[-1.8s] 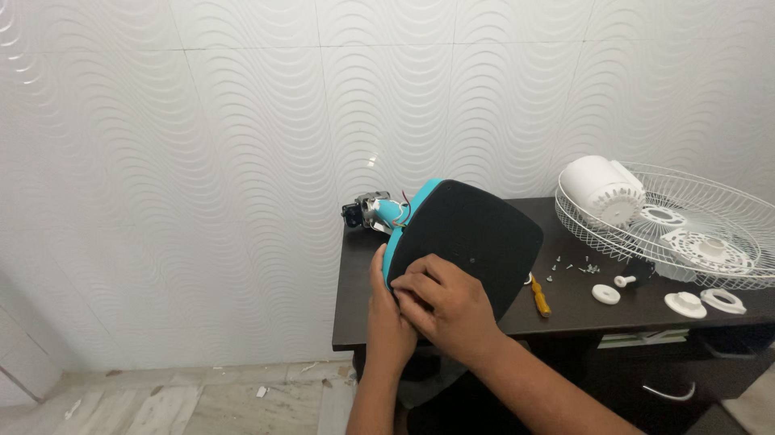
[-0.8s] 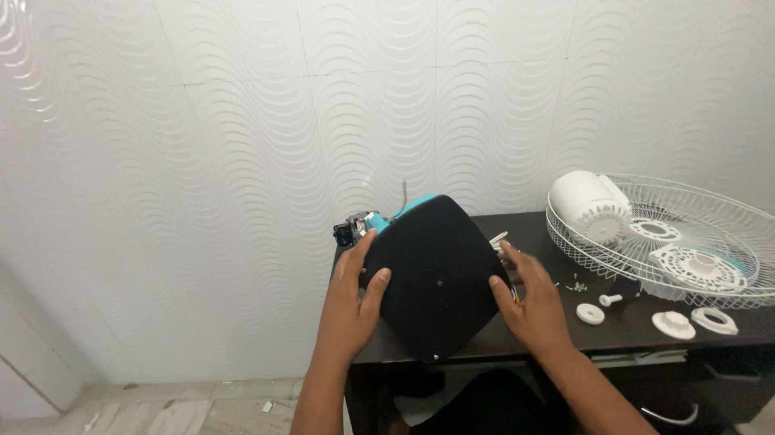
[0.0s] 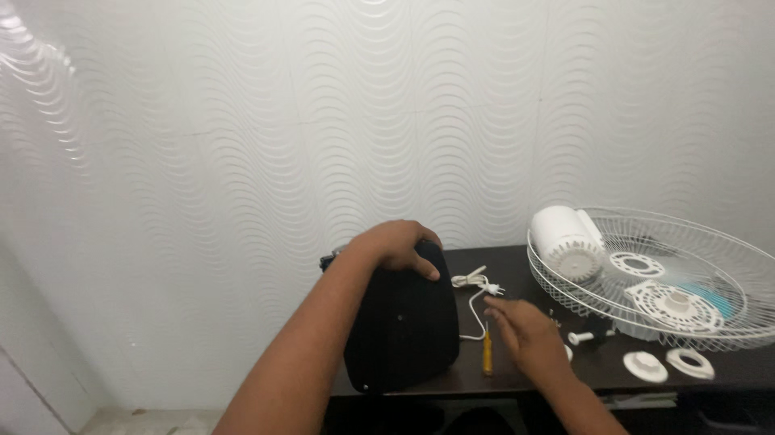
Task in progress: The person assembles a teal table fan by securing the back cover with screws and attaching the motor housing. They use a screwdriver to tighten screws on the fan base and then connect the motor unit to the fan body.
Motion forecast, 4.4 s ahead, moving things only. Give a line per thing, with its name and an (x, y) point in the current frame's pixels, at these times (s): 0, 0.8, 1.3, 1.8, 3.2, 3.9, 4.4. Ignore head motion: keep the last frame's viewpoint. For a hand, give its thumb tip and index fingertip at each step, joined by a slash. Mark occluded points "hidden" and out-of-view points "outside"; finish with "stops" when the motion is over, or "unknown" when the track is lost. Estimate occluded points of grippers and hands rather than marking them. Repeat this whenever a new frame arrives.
small silver screw: hidden hidden (510, 272) (434, 244) (428, 243) hidden hidden
left hand: (431, 282)/(438, 252) (424, 271)/(430, 245) (422, 274)/(416, 248) (421, 276)/(418, 250) (419, 274)/(413, 248) (421, 273)/(415, 255) (421, 275)/(415, 255)
right hand: (495, 314)/(489, 297) (532, 321)/(526, 317) (514, 278)/(515, 273) (435, 248)/(436, 244) (426, 247)/(428, 240) (423, 245)/(434, 245) (422, 241)/(435, 246)

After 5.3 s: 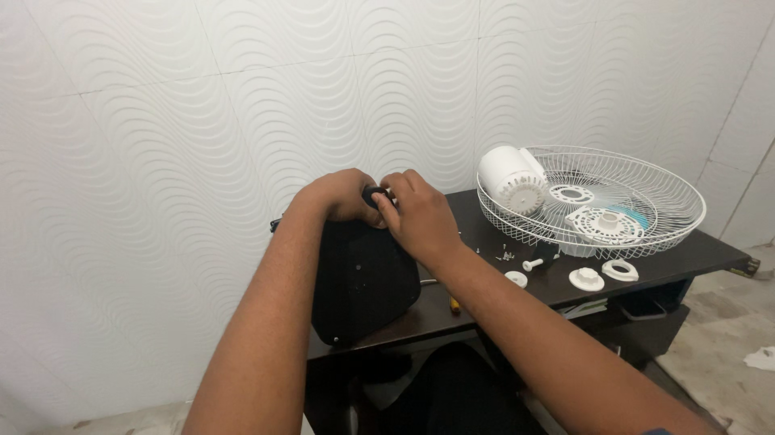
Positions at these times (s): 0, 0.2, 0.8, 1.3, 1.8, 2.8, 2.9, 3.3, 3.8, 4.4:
left hand: (380, 230)/(374, 214) (382, 230)/(373, 211) (380, 230)/(371, 206) (378, 227)/(372, 203) (379, 228)/(369, 201) (374, 231)/(367, 204) (375, 230)/(362, 199) stops
right hand: (377, 197)/(386, 194) (384, 204)/(384, 194) (432, 191)/(440, 203) (502, 252)/(496, 247) (502, 253)/(500, 254) (410, 309)/(411, 302) (412, 307)/(412, 302) (409, 301)/(411, 296) (406, 305)/(410, 296) (399, 294)/(414, 303)

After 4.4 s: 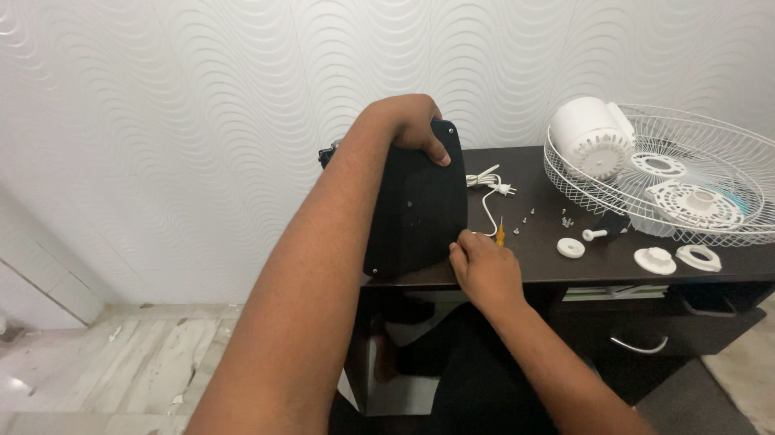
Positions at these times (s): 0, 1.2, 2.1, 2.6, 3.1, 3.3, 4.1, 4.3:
yellow screwdriver: (500, 237) (500, 237) (500, 237) (500, 237) (500, 237) (500, 244) (501, 275) (494, 276)
right hand: (452, 243)/(466, 255) (454, 245)/(466, 256) (455, 244)/(464, 256) (456, 246)/(467, 255) (461, 247)/(469, 257) (498, 240)/(501, 240) (502, 294)/(504, 269) (491, 292)/(492, 266)

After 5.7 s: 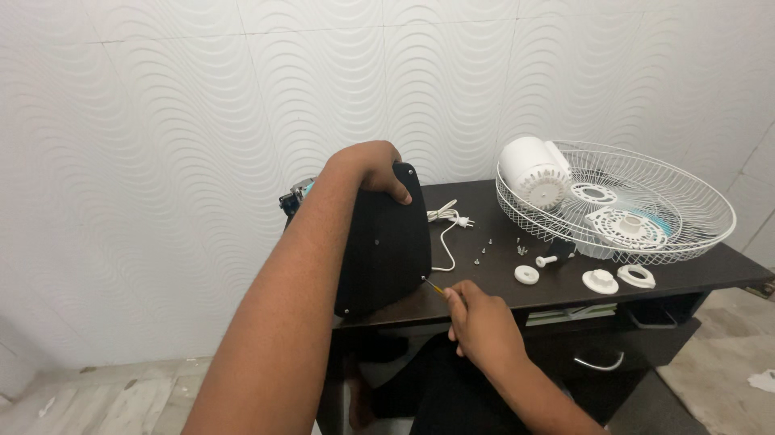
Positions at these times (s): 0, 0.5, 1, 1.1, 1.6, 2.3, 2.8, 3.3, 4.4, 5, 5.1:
yellow screwdriver: (443, 292) (443, 292) (431, 289) (431, 290) (443, 288) (435, 281) (432, 283) (428, 282) (431, 294) stops
right hand: (447, 297)/(449, 303) (449, 296)/(445, 313) (444, 313)/(439, 300) (440, 307)/(440, 297) (446, 296)/(446, 290) (443, 281)/(444, 292) (443, 299)/(445, 292) (452, 308)/(437, 281) (433, 302)/(432, 290) stops

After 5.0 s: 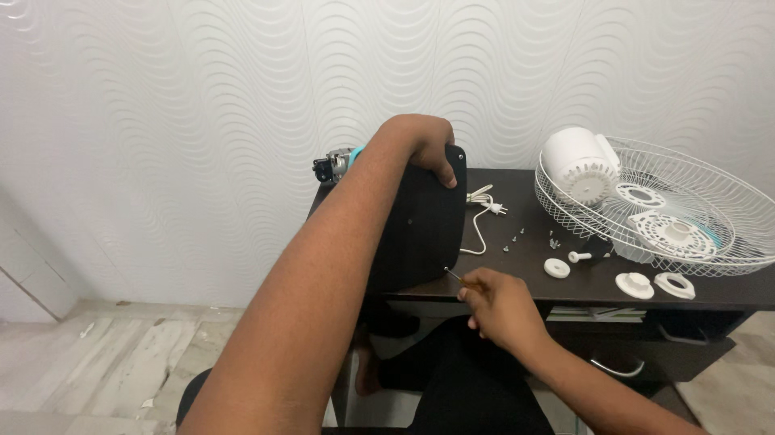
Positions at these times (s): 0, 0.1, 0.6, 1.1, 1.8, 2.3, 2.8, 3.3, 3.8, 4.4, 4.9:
right hand: (467, 291)/(466, 281) (466, 286)/(463, 283) (474, 302)/(467, 278) (469, 287)/(468, 277) (469, 279)/(468, 275) (463, 273)/(455, 275) (462, 290)/(461, 280) (462, 285)/(465, 283) (460, 271)/(453, 279) (462, 286)/(462, 272) (465, 276)/(459, 284)

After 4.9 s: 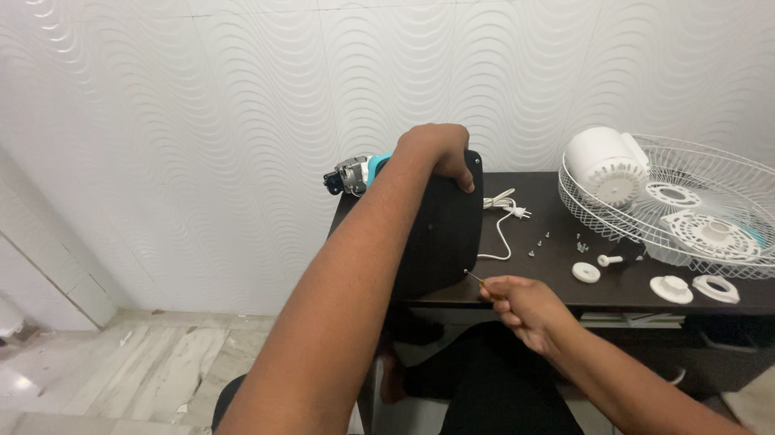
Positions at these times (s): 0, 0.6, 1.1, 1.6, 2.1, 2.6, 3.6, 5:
yellow screwdriver: (483, 284) (480, 311) (433, 318) (432, 312) (429, 310) (422, 308) (436, 309) (436, 308)
left hand: (466, 192)/(452, 159) (443, 151)/(409, 115) (415, 257)/(397, 239) (412, 258)/(412, 261) (411, 257)/(412, 255) (414, 256)/(412, 257) (413, 256)/(413, 251) (413, 261)/(414, 248)
right hand: (490, 283)/(483, 291) (471, 313)/(472, 299) (431, 327)/(427, 305) (432, 322)/(429, 301) (432, 324)/(428, 305) (424, 320)/(428, 310) (431, 316)/(442, 308) (426, 311)/(444, 310)

